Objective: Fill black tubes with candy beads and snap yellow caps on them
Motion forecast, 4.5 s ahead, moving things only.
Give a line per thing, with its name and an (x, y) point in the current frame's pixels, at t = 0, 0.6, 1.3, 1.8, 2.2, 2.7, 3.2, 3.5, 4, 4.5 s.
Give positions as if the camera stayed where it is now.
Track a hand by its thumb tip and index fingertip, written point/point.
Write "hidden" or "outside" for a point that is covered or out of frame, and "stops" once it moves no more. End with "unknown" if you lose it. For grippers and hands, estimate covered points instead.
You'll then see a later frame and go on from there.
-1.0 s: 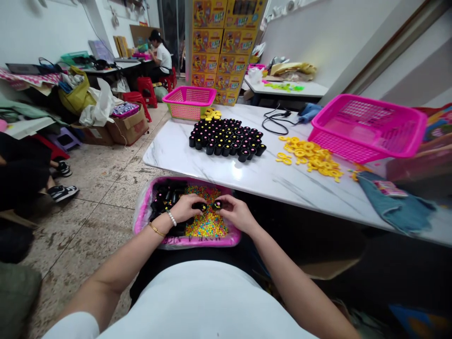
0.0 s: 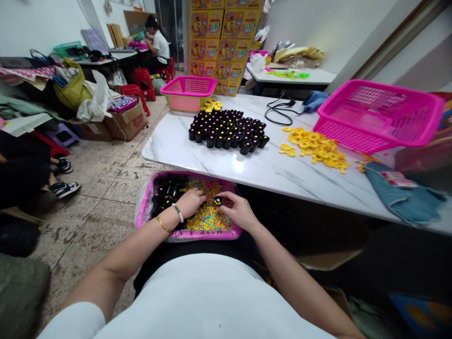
black tube with yellow tip: (204, 201) (207, 202) (194, 145) (203, 141) stops
black tube with pink tip: (218, 201) (219, 202) (235, 152) (234, 148) stops
black tube with yellow tip: hidden hidden hidden hidden (183, 195) (192, 198) (201, 202) (196, 196) (200, 204) (204, 206)
black tube with pink tip: hidden hidden hidden hidden (192, 199) (197, 198) (208, 203) (212, 204) (210, 207) (219, 204)
left hand: (203, 205)/(209, 206) (207, 209)/(211, 200) (198, 151)/(196, 146) (199, 149)/(197, 149) (185, 188)/(187, 188) (186, 187)/(186, 183) (200, 209)/(202, 202) (200, 200)/(202, 194) (198, 208)/(203, 206) (198, 210)/(207, 204)
right hand: (220, 206)/(216, 198) (220, 208)/(217, 199) (235, 157)/(237, 152) (230, 156)/(227, 153) (199, 198)/(188, 198) (195, 203)/(202, 199) (212, 204)/(206, 203) (212, 211)/(205, 203) (214, 207)/(208, 208) (223, 208)/(215, 201)

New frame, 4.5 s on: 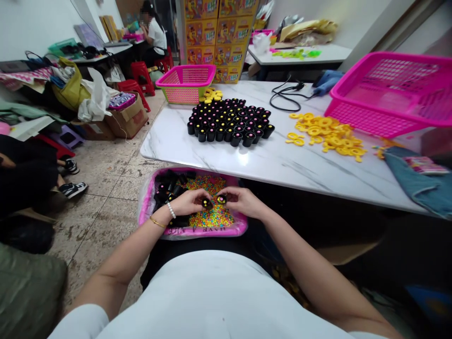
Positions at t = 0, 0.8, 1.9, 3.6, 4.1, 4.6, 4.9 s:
black tube with yellow tip: (206, 202) (204, 203) (210, 211) hidden hidden (192, 190) (191, 198)
black tube with pink tip: (221, 200) (214, 200) (222, 205) hidden hidden hidden (203, 204)
left hand: (200, 207)/(209, 200) (204, 211)/(211, 203) (209, 216)/(215, 207) (190, 190)/(193, 191) (201, 194)/(203, 192) (192, 196)/(195, 185) (190, 198)/(196, 197)
right hand: (225, 204)/(217, 197) (220, 201)/(210, 195) (226, 210)/(216, 202) (173, 185)/(165, 179) unknown

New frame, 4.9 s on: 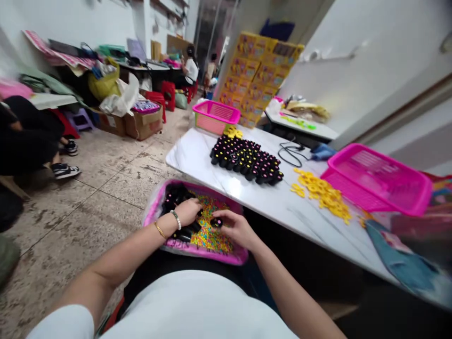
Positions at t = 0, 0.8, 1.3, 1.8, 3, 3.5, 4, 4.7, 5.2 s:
black tube with yellow tip: (199, 213) (213, 217) (216, 185) (228, 167) (234, 168) stops
black tube with pink tip: (217, 222) (230, 224) (266, 203) (270, 182) (270, 181) (270, 181) (270, 181) (270, 181) hidden
black tube with yellow tip: hidden hidden hidden hidden (203, 217) (201, 224) (203, 227) (209, 225) (215, 181)
black tube with pink tip: hidden hidden hidden hidden (218, 219) (221, 227) (228, 231) (232, 226) (276, 198)
left hand: (198, 212)/(204, 213) (211, 223)/(218, 216) (218, 193)/(215, 184) (229, 171)/(226, 167) (202, 223)/(202, 218) (200, 230)/(200, 225) (203, 233)/(206, 228) (209, 231)/(214, 224) (220, 186)/(215, 180)
right hand: (218, 227)/(214, 216) (233, 230)/(228, 220) (263, 211)/(263, 202) (272, 186)/(278, 181) (221, 225)/(215, 224) (226, 230)/(218, 223) (230, 237)/(224, 228) (234, 233)/(231, 223) (276, 205)/(277, 198)

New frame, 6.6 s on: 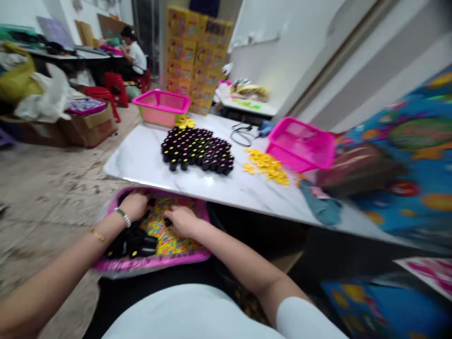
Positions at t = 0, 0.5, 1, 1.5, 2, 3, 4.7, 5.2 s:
black tube with yellow tip: (150, 202) (168, 210) (169, 221) (172, 223) (170, 221) (167, 223) (155, 199) (162, 165)
black tube with yellow tip: (168, 221) (173, 229) (181, 230) (188, 225) (187, 221) (187, 220) (205, 208) (199, 171)
left hand: (153, 205)/(156, 199) (166, 212)/(171, 207) (166, 225)/(172, 222) (168, 222)/(167, 218) (170, 224)/(171, 222) (161, 226)/(169, 224) (164, 199)/(163, 195) (165, 163)/(160, 160)
right hand: (173, 225)/(168, 219) (174, 237)/(169, 226) (186, 230)/(178, 232) (190, 235)/(183, 222) (189, 230)/(182, 218) (186, 231)/(184, 218) (203, 216)/(198, 205) (201, 176)/(203, 169)

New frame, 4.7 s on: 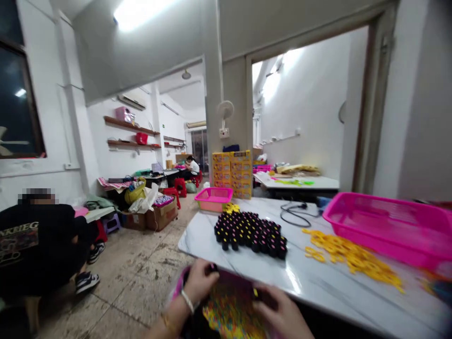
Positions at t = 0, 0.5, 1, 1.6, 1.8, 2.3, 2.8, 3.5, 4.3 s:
black tube with yellow tip: (212, 270) (215, 243) (225, 245) stops
black tube with yellow tip: (258, 294) (249, 253) (243, 247) stops
black tube with yellow tip: hidden hidden hidden (210, 294) (213, 298) (214, 314) (222, 327) (223, 312) (221, 309)
black tube with yellow tip: hidden hidden hidden hidden (219, 324) (246, 320) (236, 333) (237, 319) (240, 316)
left hand: (219, 274)/(218, 270) (218, 242)/(213, 239) (208, 270)/(205, 269) (214, 293)/(210, 284) (215, 301)/(213, 292) (214, 322)/(220, 310) (220, 338)/(229, 327) (227, 328)/(230, 312) (223, 323)/(226, 310)
right hand: (257, 302)/(251, 288) (250, 258)/(251, 251) (245, 276)/(239, 272) (212, 338)/(211, 336) outside/(215, 331) (251, 330)/(238, 321) outside/(232, 328) (238, 328)/(237, 316) (249, 325)/(237, 312)

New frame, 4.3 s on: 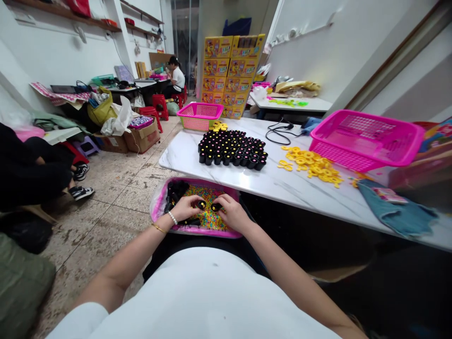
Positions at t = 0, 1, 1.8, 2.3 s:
black tube with yellow tip: (201, 204) (201, 206) (203, 202) (193, 161)
black tube with yellow tip: (215, 207) (217, 208) (223, 199) (237, 166)
left hand: (202, 212)/(204, 204) (202, 214)/(204, 205) (205, 207)/(206, 200) (197, 164)/(193, 163)
right hand: (222, 211)/(213, 205) (222, 212)/(215, 207) (222, 203)/(222, 196) (240, 172)/(242, 167)

